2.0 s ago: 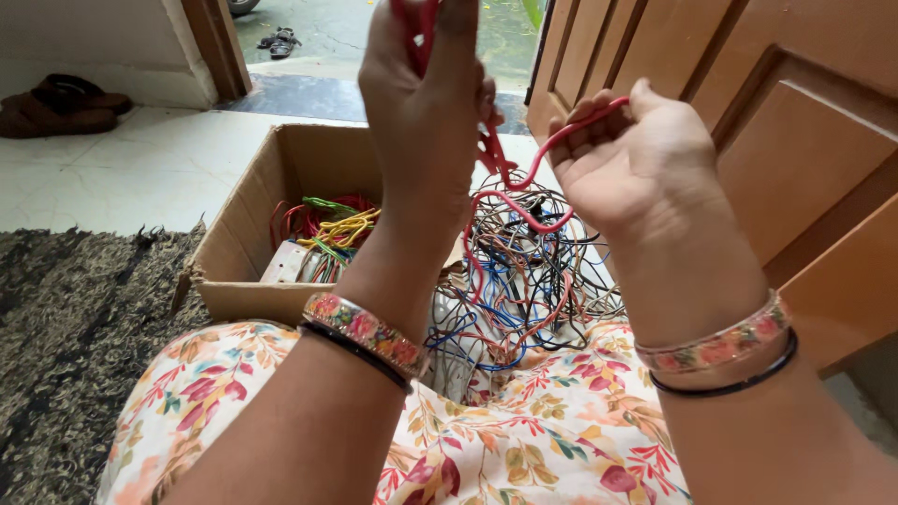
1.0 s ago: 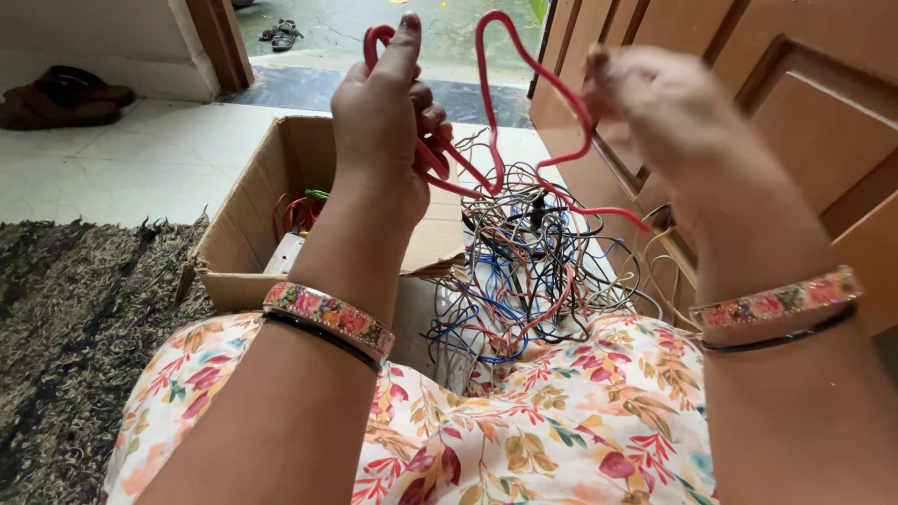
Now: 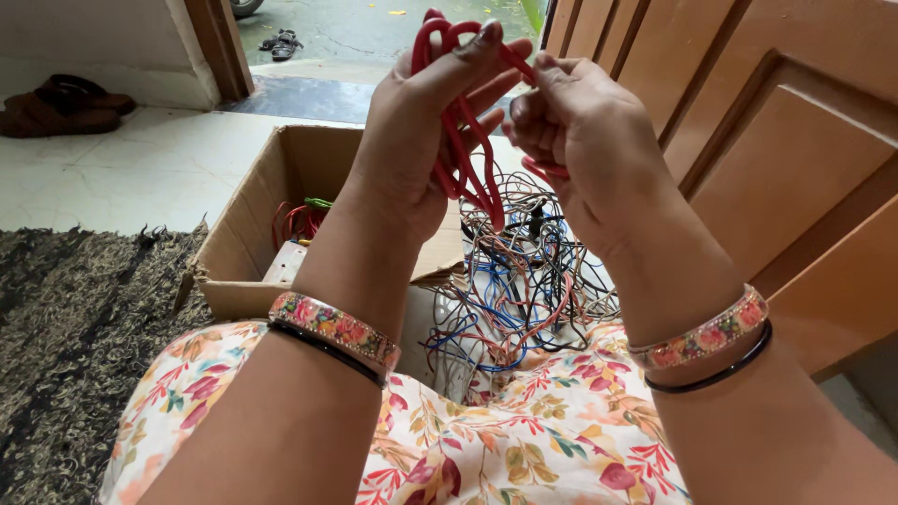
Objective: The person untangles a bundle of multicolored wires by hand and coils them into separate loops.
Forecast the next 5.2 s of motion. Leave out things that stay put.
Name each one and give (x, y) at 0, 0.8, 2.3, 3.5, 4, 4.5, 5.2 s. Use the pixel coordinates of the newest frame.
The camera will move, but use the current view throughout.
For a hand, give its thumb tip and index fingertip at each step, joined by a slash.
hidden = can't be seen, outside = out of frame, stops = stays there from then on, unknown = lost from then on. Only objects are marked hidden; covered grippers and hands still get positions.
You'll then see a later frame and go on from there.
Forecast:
thick red cable: (463, 140) (402, 108) (325, 88) (403, 146) (408, 164) (444, 165) (475, 164)
left hand: (476, 35)/(490, 25) outside/(369, 13) outside (293, 28)/(334, 73) (429, 17)/(417, 63) (449, 5)/(426, 52) (503, 42)/(440, 55)
right hand: (549, 54)/(523, 74) (513, 98)/(433, 151) (542, 137)/(507, 143) (623, 84)/(582, 105) (504, 118)/(488, 162) (489, 108)/(491, 119) (506, 106)/(507, 163)

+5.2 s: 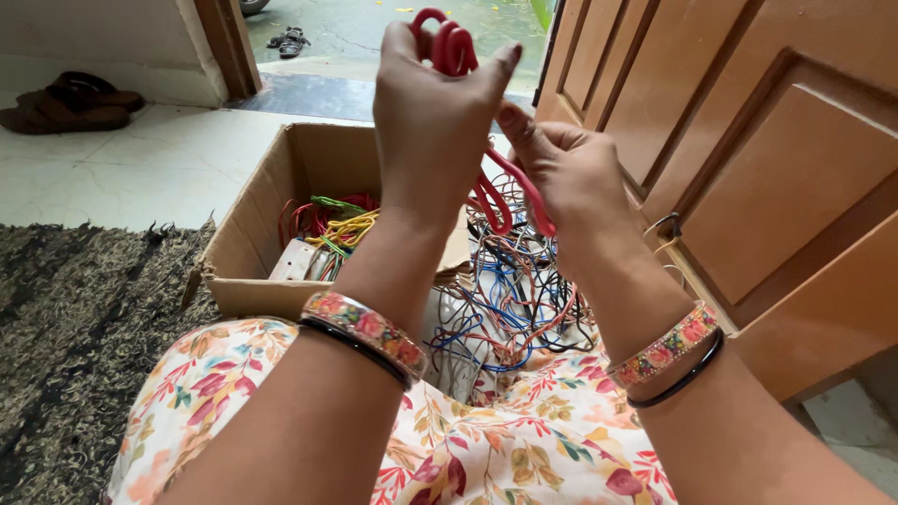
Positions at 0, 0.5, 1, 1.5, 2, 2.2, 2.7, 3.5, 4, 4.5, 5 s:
thick red cable: (484, 168) (465, 121) (444, 125) (435, 118) (394, 125) (394, 150) (411, 142) (468, 167) (466, 166) (474, 165) (486, 149)
left hand: (515, 46)/(451, 59) (446, 14)/outside (392, 4)/outside outside/(370, 19) (353, 29)/(352, 26) (363, 70)/(364, 71) (396, 90)/(394, 98) (531, 51)/(503, 49) (516, 43)/(472, 41) (525, 33)/(471, 72) (526, 19)/(485, 60)
right hand: (516, 110)/(516, 167) (538, 86)/(509, 108) (472, 128)/(451, 122) (492, 126)/(442, 99) (467, 164)/(447, 100) (460, 170)/(450, 96) (454, 170)/(435, 76) (483, 211)/(445, 180) (462, 221)/(441, 193) (462, 220)/(436, 166) (435, 192)/(443, 164)

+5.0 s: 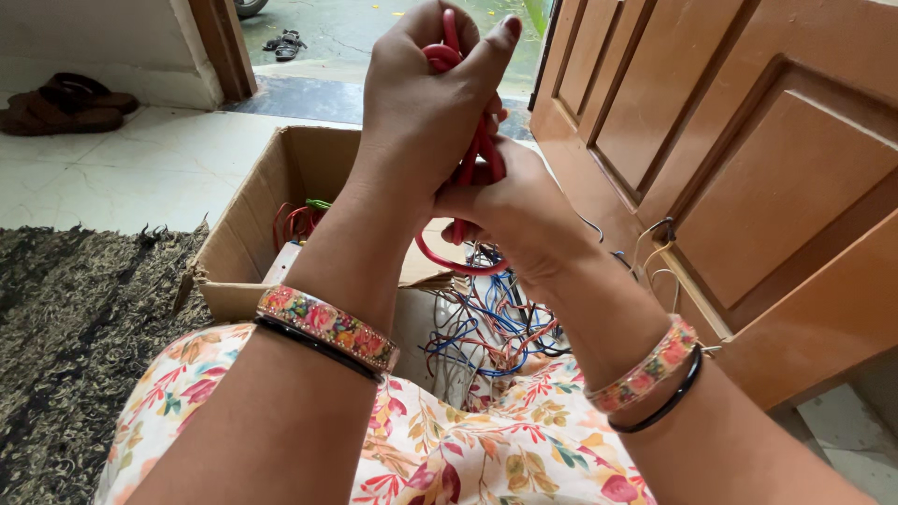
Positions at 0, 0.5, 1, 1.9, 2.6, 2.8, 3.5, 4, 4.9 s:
thick red cable: (477, 151) (502, 153) (480, 154) (469, 142) (460, 139) (495, 163) (350, 65) (275, 225) (275, 225)
open cardboard box: (303, 222) (303, 222) (303, 222) (303, 222) (303, 222) (303, 222) (303, 222) (303, 222) (229, 129)
left hand: (515, 20)/(476, 61) (550, 49)/(514, 61) (517, 57)/(483, 60) (513, 25)/(498, 58) (473, 28)/(450, 55) (520, 42)/(451, 37) (389, 68)/(381, 57) (453, 48)/(416, 45) (390, 177)/(408, 146)
right hand: (427, 195)/(434, 166) (481, 163)/(472, 157) (467, 188)/(439, 154) (428, 211)/(413, 166) (455, 180)/(434, 112) (501, 128)/(480, 101) (495, 93)/(475, 92) (569, 78)/(541, 77) (478, 158)/(458, 159)

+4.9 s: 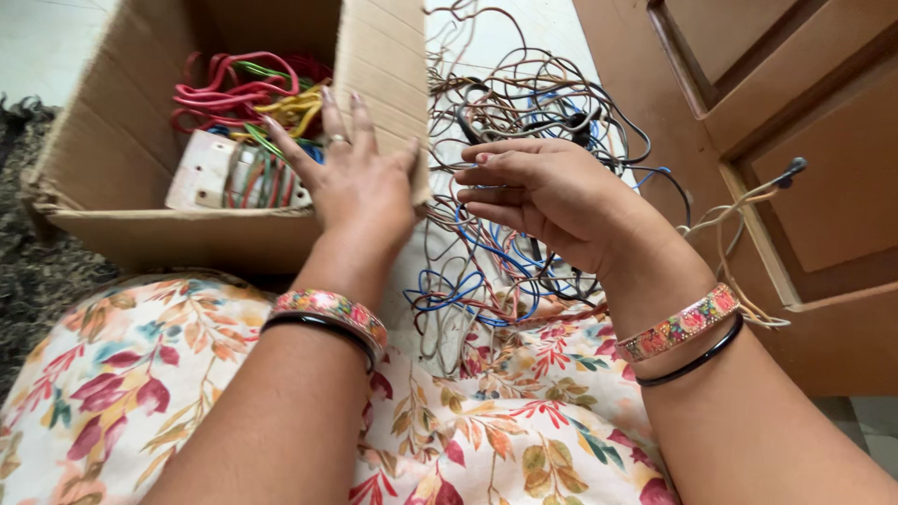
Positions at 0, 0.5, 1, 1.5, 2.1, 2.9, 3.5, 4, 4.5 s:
tangle of multicolored wires: (526, 210) (547, 160) (541, 161) (527, 225) (513, 244) (517, 262) (525, 272) (524, 254) (520, 270)
beige wire: (442, 323) (455, 315) (465, 274) (484, 189) (427, 152) (413, 144) (439, 135) (404, 109) (434, 114)
open cardboard box: (239, 126) (303, 231) stops
left hand: (395, 176)/(413, 146) (460, 230)/(459, 226) (457, 269)/(449, 255) (483, 133)/(477, 135) (352, 139)/(389, 133) (426, 156)/(438, 161) (451, 148)/(465, 150) (406, 111)/(421, 111) (422, 112)/(445, 111)
right hand: (485, 158)/(463, 158) (506, 235)/(483, 241) (500, 226)/(493, 232) (510, 157)/(502, 132) (518, 153)/(518, 129) (540, 191)/(531, 172) (531, 181)/(525, 174) (557, 170)/(560, 155) (499, 214)/(500, 211)

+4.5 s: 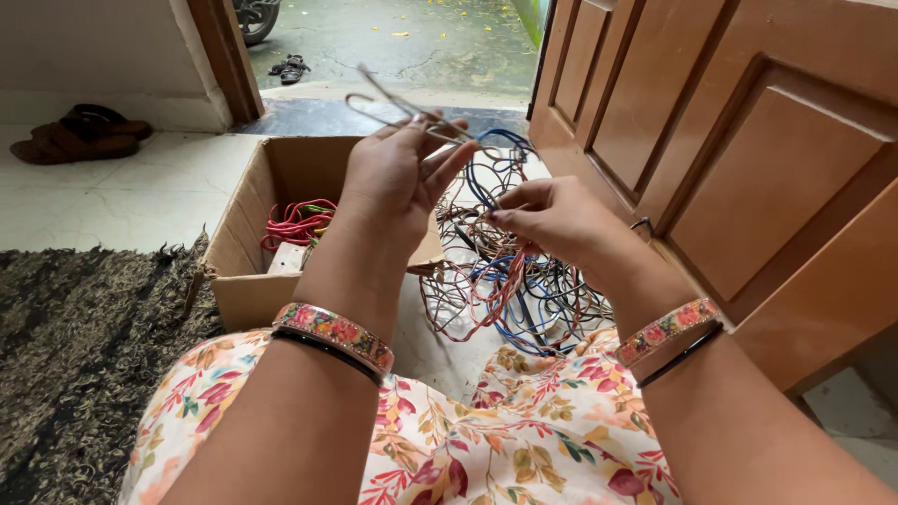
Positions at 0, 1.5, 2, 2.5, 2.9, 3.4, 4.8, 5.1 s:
tangle of multicolored wires: (508, 267) (517, 263) (518, 259) (517, 261) (520, 266) (530, 264) stops
beige wire: (418, 119) (416, 108) (438, 119) (448, 122) (500, 184) (506, 233) (480, 236) (468, 229)
left hand: (413, 120)/(436, 118) (453, 136)/(448, 116) (452, 130)/(457, 130) (453, 127)/(438, 115) (499, 171)/(497, 142) (505, 210)/(508, 194) (490, 157)/(474, 232) (445, 118)/(487, 204)
right hand: (491, 215)/(493, 213) (493, 196)/(483, 177) (524, 153)/(517, 147) (520, 161)/(513, 159) (538, 143)/(537, 145) (552, 134)/(548, 139) (641, 104)/(639, 110) (679, 110)/(675, 115)

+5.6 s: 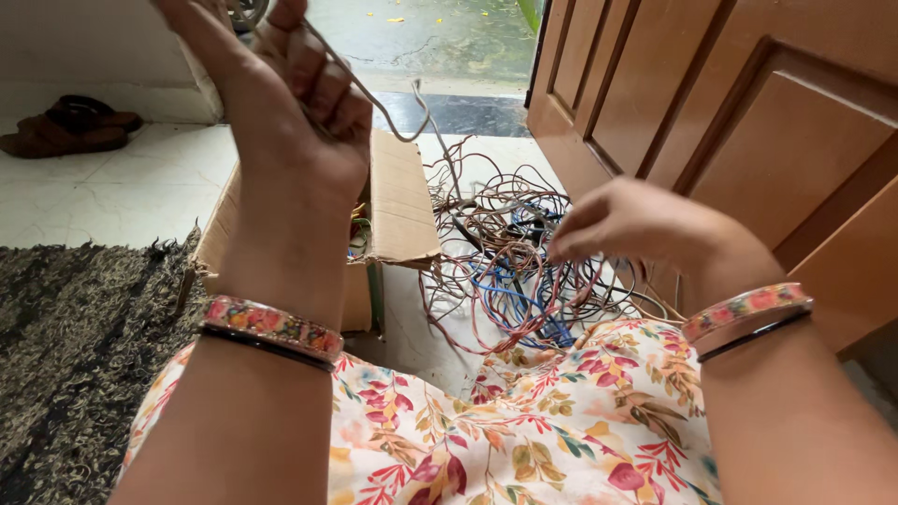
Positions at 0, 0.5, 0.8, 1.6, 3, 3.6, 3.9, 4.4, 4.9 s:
beige wire: (379, 109) (394, 82) (414, 76) (415, 133) (420, 162) (422, 163) (425, 160) (456, 141) (422, 108)
left hand: outside/(308, 30) outside/(229, 22) outside/(254, 15) (423, 63)/(439, 87) (409, 120)/(426, 123) (440, 39)/(468, 55) (429, 42)/(459, 59) (368, 39)/(393, 44) outside/(297, 15)
right hand: (560, 240)/(558, 237) (531, 222)/(537, 222) (516, 227)/(521, 204) (602, 114)/(589, 107) (583, 156)/(576, 152) (591, 141)/(594, 108) (558, 160)/(564, 182) (596, 116)/(582, 131) (568, 154)/(548, 158)

